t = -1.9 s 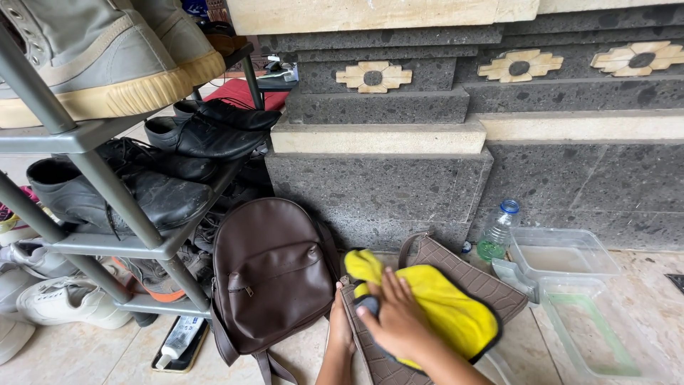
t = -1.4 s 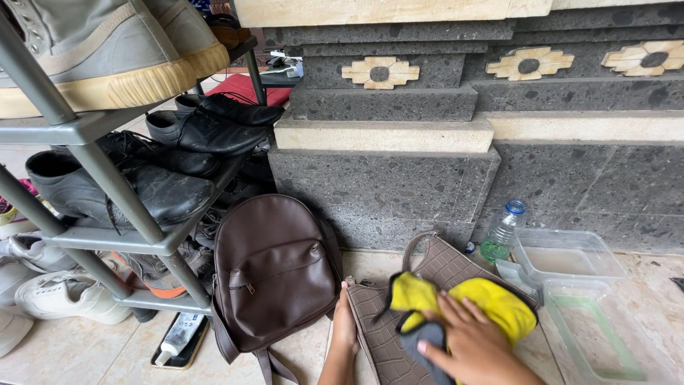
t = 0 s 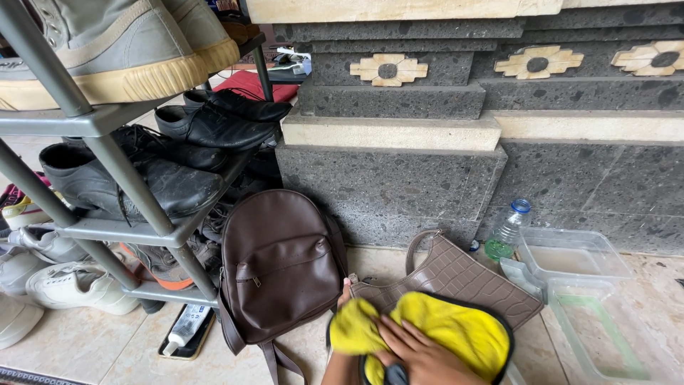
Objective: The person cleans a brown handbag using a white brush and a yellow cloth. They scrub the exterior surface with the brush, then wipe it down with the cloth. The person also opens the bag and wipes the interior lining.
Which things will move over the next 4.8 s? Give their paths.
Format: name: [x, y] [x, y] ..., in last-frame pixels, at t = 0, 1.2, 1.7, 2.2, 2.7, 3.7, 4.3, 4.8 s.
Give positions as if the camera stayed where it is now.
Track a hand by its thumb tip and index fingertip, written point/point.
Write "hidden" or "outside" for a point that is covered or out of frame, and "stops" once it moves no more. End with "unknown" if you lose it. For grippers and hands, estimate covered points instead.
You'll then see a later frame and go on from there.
yellow and grey cloth: [425, 337] [494, 308] [464, 311] [482, 296] [479, 325] [482, 258] [410, 307] [486, 269]
right hand: [390, 375]/[375, 345] [465, 347]/[470, 302] [405, 343]/[404, 304] [448, 285]/[459, 258] [446, 366]/[430, 339] [516, 221]/[485, 213] [411, 349]/[406, 285] [500, 310]/[482, 278]

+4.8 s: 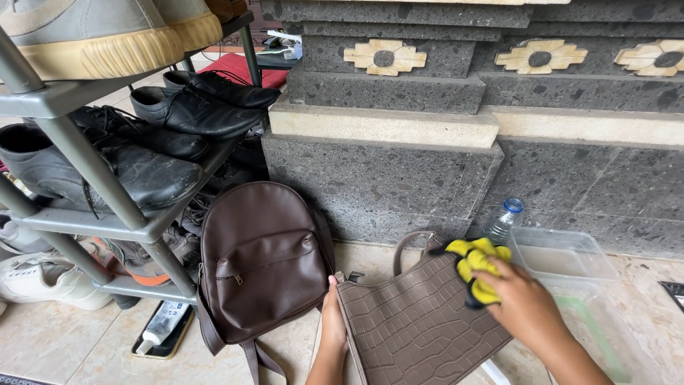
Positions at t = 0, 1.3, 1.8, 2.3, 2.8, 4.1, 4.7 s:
brown crocodile-pattern handbag: [422, 319] [384, 255] [393, 262] [395, 257] [401, 256] [403, 249] [398, 251]
yellow and grey cloth: [477, 267] [425, 323] [408, 349] [469, 314] [487, 316] [456, 313] [450, 308]
left hand: [329, 279]/[343, 281] [454, 256]/[428, 259] [446, 239]/[418, 246] [446, 256]/[416, 259] [433, 252]/[410, 261] [432, 237]/[410, 248] [433, 233]/[411, 244]
right hand: [488, 308]/[472, 276] [417, 338]/[416, 308] [428, 364]/[410, 346] [495, 298]/[477, 289] [508, 270]/[504, 281] [427, 330]/[410, 316] [419, 326]/[409, 325]

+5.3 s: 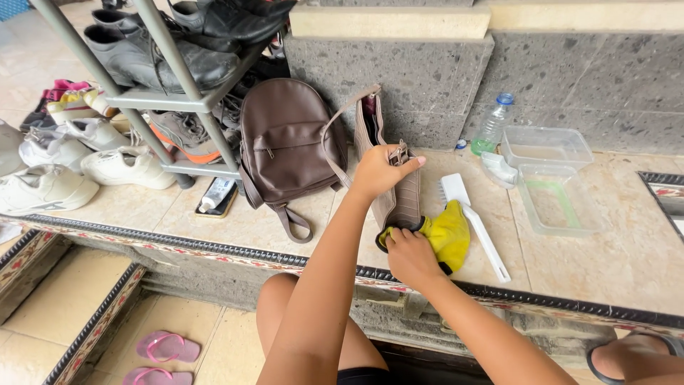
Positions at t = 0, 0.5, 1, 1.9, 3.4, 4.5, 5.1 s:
yellow and grey cloth: [438, 237] [451, 233] [455, 242] [445, 217] [436, 243] [434, 240] [419, 242]
white long-handled brush: [474, 222] [484, 225] [492, 226] stops
left hand: [421, 164]/[395, 176] [418, 170]/[401, 178] [416, 172]/[396, 180] [420, 171]/[401, 185] [420, 169]/[399, 185] [410, 157]/[401, 180] [387, 138]/[393, 160]
right hand: [394, 250]/[389, 246] [424, 229]/[412, 229] [434, 236]/[421, 237] [440, 192]/[435, 201] [433, 227]/[420, 220] [414, 234]/[411, 232] [398, 228]/[392, 197]

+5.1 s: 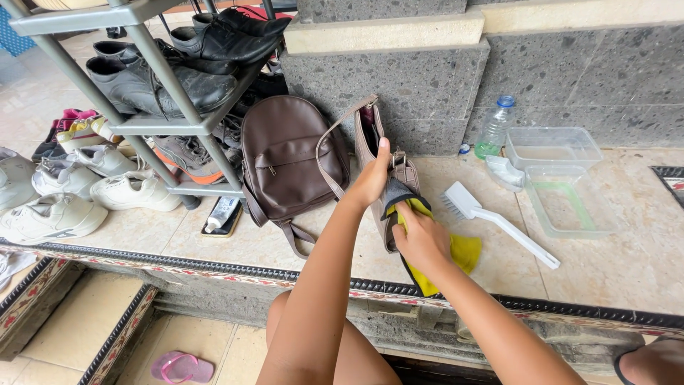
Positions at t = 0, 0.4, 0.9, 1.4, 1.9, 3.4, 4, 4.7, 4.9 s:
yellow and grey cloth: [425, 241] [401, 250] [409, 253] [414, 242] [414, 259] [412, 270] [416, 254] [433, 267] [429, 263]
left hand: [385, 137]/[393, 159] [384, 137]/[393, 157] [405, 158]/[406, 160] [404, 162]/[405, 166] [403, 164]/[405, 172] [404, 164]/[395, 187] [402, 164]/[395, 186] [409, 162]/[401, 181] [434, 149]/[417, 164]
right hand: [403, 227]/[396, 197] [389, 226]/[392, 192] [418, 238]/[415, 213] [417, 223]/[413, 197] [421, 251]/[415, 227] [414, 252]/[403, 232] [417, 233]/[412, 222] [437, 244]/[431, 222] [394, 233]/[440, 199]

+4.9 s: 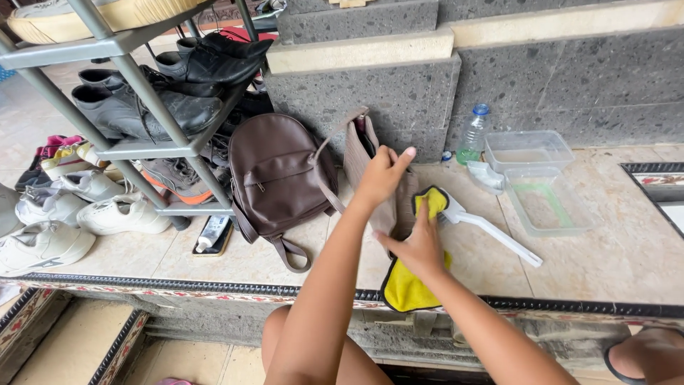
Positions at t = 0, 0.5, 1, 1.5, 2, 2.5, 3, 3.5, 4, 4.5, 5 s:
brown crocodile-pattern handbag: [376, 182] [387, 189] [384, 196] [378, 200] [377, 195] [404, 197] [389, 208] [396, 207] [397, 213] [399, 203] [409, 200]
yellow and grey cloth: [415, 262] [424, 268] [423, 267] [424, 271] [426, 270] [471, 257] [481, 228] [437, 217] [457, 209] [436, 219] [421, 236]
left hand: [410, 151]/[396, 167] [364, 236]/[366, 214] [403, 68]/[417, 48] [436, 157]/[430, 169] [355, 133]/[338, 119] [365, 167]/[356, 161] [334, 182]/[335, 182] [341, 180]/[348, 170] [349, 163]/[346, 173] [338, 166]/[358, 171] [342, 159]/[363, 169]
right hand: [379, 235]/[421, 199] [426, 210]/[432, 205] [411, 226]/[422, 220] [409, 236]/[424, 237] [411, 224]/[417, 226] [462, 195]/[459, 184] [482, 197]/[490, 191] [372, 213]/[377, 190] [404, 193]/[407, 179] [378, 221]/[384, 198] [370, 256]/[371, 235]

